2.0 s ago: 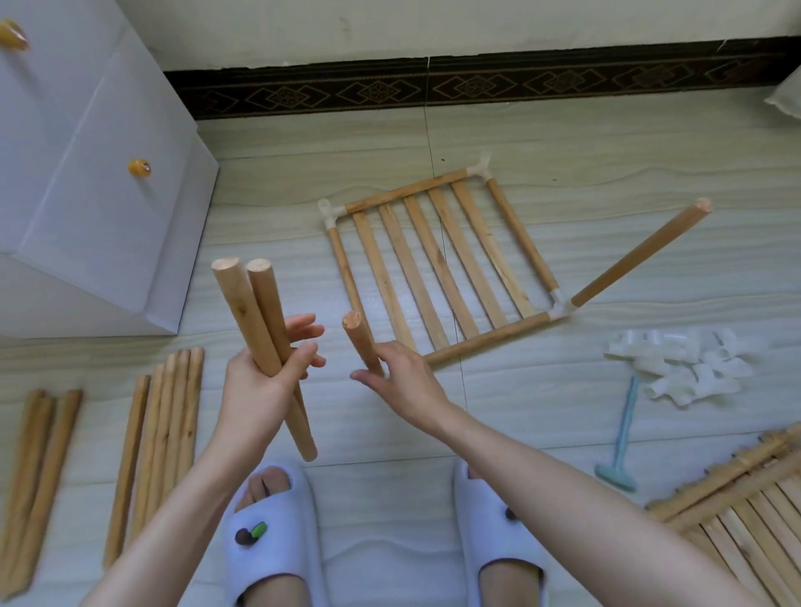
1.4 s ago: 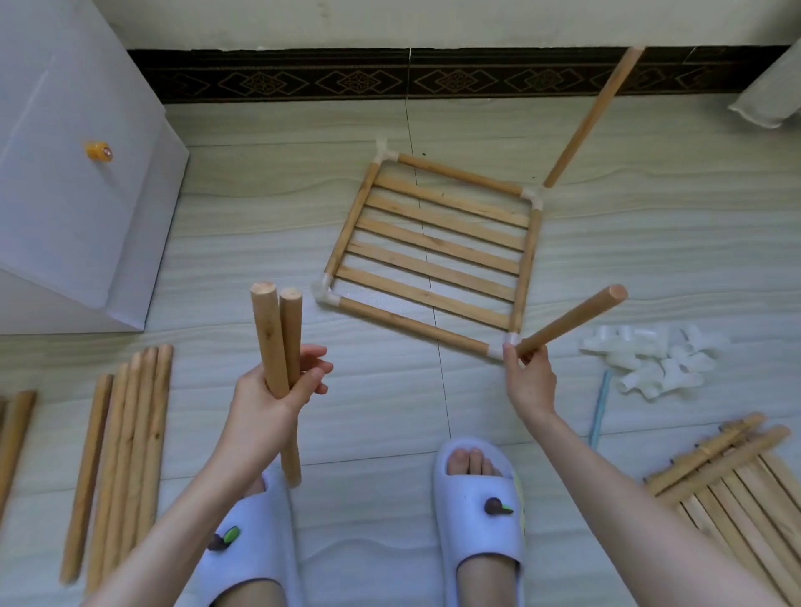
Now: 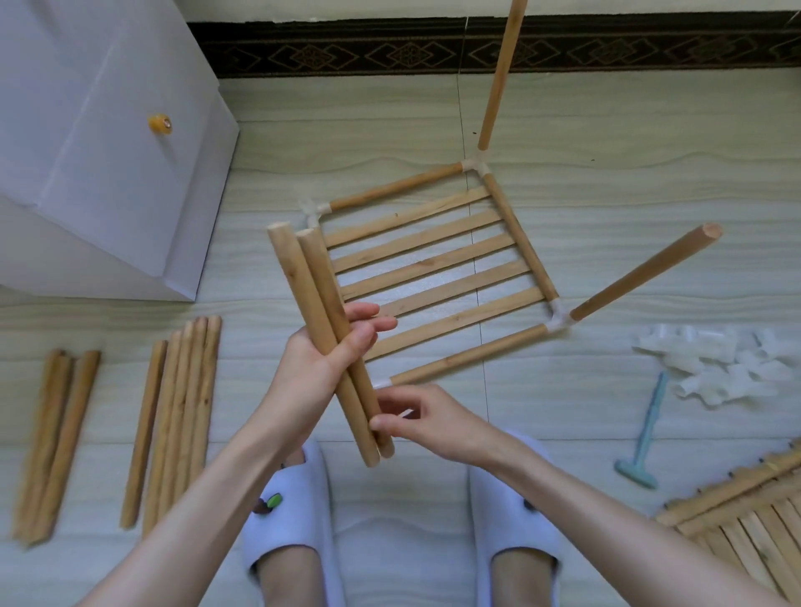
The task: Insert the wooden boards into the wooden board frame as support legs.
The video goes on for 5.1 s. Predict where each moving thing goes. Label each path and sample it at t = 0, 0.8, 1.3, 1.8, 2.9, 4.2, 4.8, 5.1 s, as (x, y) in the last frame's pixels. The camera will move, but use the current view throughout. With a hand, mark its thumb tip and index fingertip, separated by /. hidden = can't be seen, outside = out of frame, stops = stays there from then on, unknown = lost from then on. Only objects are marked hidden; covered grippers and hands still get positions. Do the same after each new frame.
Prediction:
slatted wooden frame with white corners: (428, 273) (428, 273) (430, 267) (475, 260) (451, 266) (443, 262) stops
round wooden rod: (347, 340) (387, 327) (408, 375) (618, 363) (648, 313) (639, 320) (634, 320) (631, 321)
round wooden rod: (325, 344) (292, 384) (291, 373) (320, 365) (264, 331) (300, 316) (315, 316) (311, 323)
left hand: (372, 323)/(390, 319) (279, 346)/(282, 341) (279, 347)/(281, 338) (324, 359)/(324, 346) (285, 332)/(277, 323) (311, 323)/(309, 309) (319, 324)/(316, 317) (314, 333)/(320, 323)
right hand: (368, 420)/(356, 416) (368, 378)/(361, 370) (403, 396)/(395, 387) (543, 377)/(536, 382) (573, 343)/(569, 347) (567, 346)/(565, 343) (565, 346)/(564, 344) (581, 344)/(579, 338)

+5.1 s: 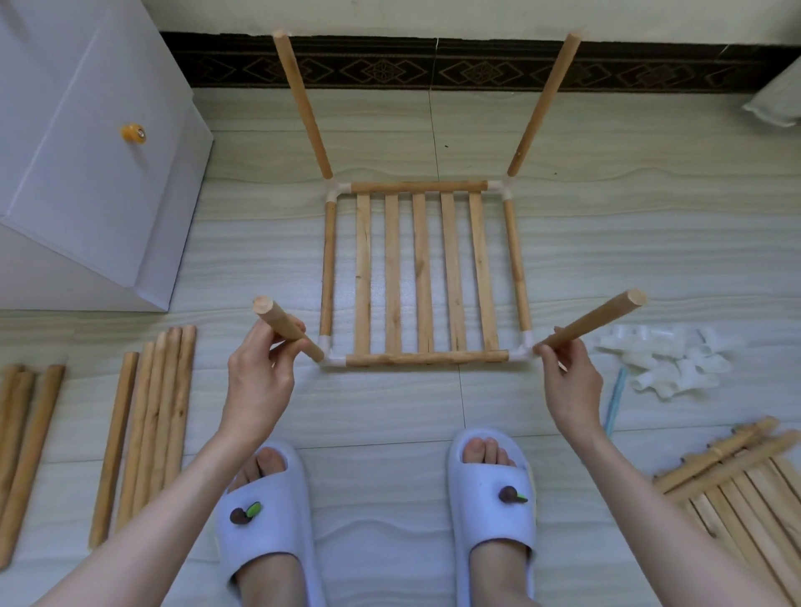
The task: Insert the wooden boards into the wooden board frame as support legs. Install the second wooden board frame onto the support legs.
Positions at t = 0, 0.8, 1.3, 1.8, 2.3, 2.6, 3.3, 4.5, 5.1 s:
round wooden rod: (589, 322) (590, 314) (565, 301) stops
round wooden rod: (289, 330) (290, 329) (259, 314) stops
white plastic connector: hidden hidden hidden hidden hidden hidden hidden (673, 357) (712, 306)
slatted wooden panel: (748, 519) (748, 519) (748, 519) (748, 519) outside outside outside stops
left hand: (294, 340)/(300, 330) (298, 339)/(303, 330) (285, 337)/(280, 316) (416, 419)/(425, 379) (474, 384)/(475, 335) (471, 383)/(465, 332) (468, 381)/(463, 332) (678, 377)/(678, 333) (687, 281)/(679, 266)
right hand: (547, 344)/(545, 338) (543, 335)/(545, 340) (524, 338)/(521, 332) (618, 436)/(625, 415) (672, 469)/(710, 495) (665, 463)/(674, 487) (696, 413)/(717, 409) (664, 346)/(644, 365) (729, 313)/(727, 294)

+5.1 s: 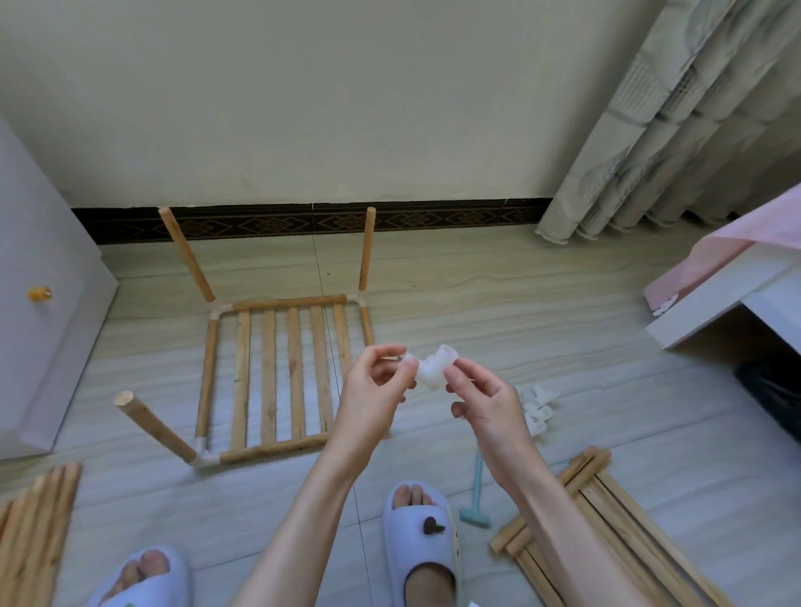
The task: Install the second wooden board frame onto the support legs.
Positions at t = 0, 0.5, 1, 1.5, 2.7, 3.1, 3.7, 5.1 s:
white plastic connector: (432, 367) (409, 340) (398, 334) (394, 335) (400, 340) (410, 344) (397, 344) (401, 348)
left hand: (414, 355)/(411, 347) (408, 361)/(410, 350) (387, 350)/(392, 325) (394, 335)/(395, 326) (395, 342)/(400, 335) (404, 347)/(404, 343) (386, 348)/(389, 341) (358, 556)/(359, 496)
right hand: (443, 369)/(439, 359) (422, 349)/(418, 331) (412, 345)/(406, 336) (412, 340)/(403, 333) (414, 341)/(408, 342) (422, 347)/(415, 348) (409, 347)/(405, 351) (513, 518)/(522, 522)

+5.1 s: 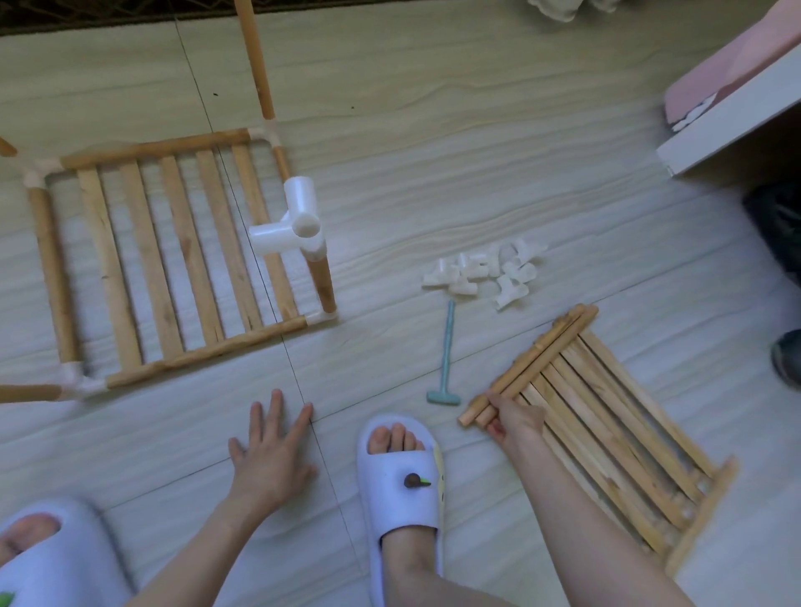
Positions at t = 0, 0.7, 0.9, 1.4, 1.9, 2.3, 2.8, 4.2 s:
slatted wooden panel: (611, 441) outside outside hidden hidden hidden hidden hidden
left hand: (314, 457)/(307, 396) (391, 410)/(394, 377) (442, 359)/(460, 331) unknown
right hand: (486, 395)/(495, 401) (708, 465)/(707, 470) outside unknown

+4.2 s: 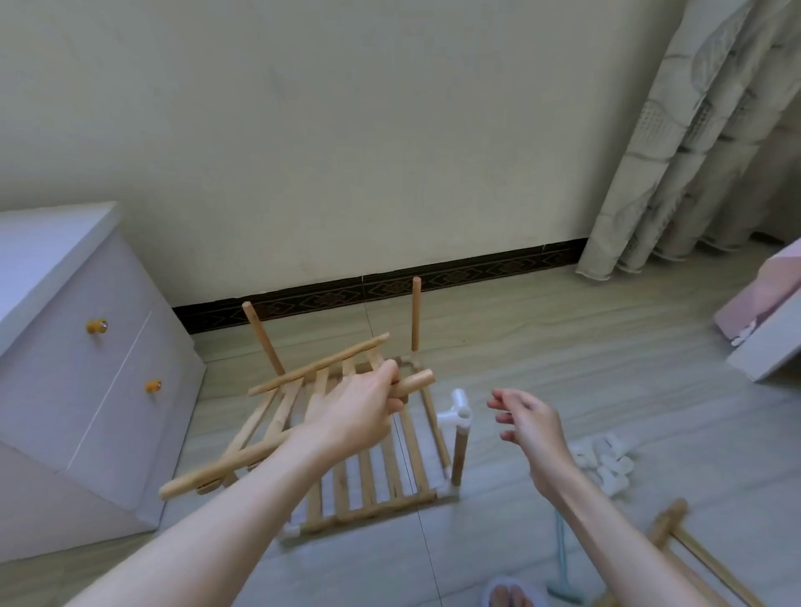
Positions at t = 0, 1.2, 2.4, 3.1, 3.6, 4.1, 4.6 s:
white plastic connector: (458, 411) (452, 424) (438, 423) (431, 430) (431, 427) (432, 418) (435, 409)
slatted wooden panel: (307, 413) (328, 400) (325, 415) (327, 418) (332, 410) (334, 410) (338, 402)
left hand: (402, 395)/(401, 390) (395, 454)/(399, 447) (409, 440)/(407, 434) (400, 439)/(390, 447) (388, 447)/(388, 438) (316, 468)/(329, 439) (332, 464)/(339, 428)
right hand: (503, 394)/(489, 392) (454, 432)/(460, 400) (442, 408)/(434, 397) (433, 402)/(430, 411) (436, 392)/(426, 409) (421, 421)/(418, 429) (424, 414)/(424, 421)

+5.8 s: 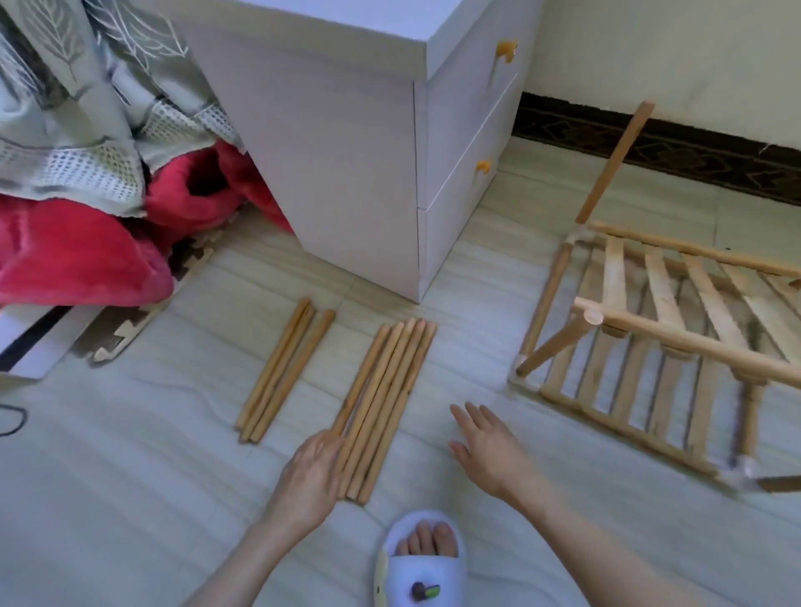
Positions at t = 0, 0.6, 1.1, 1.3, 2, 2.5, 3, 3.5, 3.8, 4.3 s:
slatted wooden frame with white corners: (645, 357) (645, 357) (645, 357) (645, 357) (645, 357) (645, 351) (610, 402) (607, 414) (600, 407) (610, 410)
white plastic connector: hidden hidden hidden outside outside outside outside (624, 479) (595, 472) (602, 475)
slatted wooden panel: (711, 300) (711, 300) (711, 300) (711, 300) (745, 320) outside (786, 417) (784, 448) (757, 442) (777, 454)
round wooden rod: (398, 413) (404, 394) (417, 426) (462, 400) outside outside outside outside outside outside
left hand: (336, 470)/(345, 430) (394, 466)/(385, 435) (400, 456)/(402, 453) (430, 446)/(435, 428) outside outside/(784, 377) (733, 477)/(660, 405) (741, 571)/(632, 437) (680, 543)/(594, 439) (678, 535)/(703, 550)
right hand: (451, 435)/(450, 397) (465, 462)/(455, 411) (463, 437)/(466, 436) (487, 378)/(473, 390) outside outside outside outside outside outside

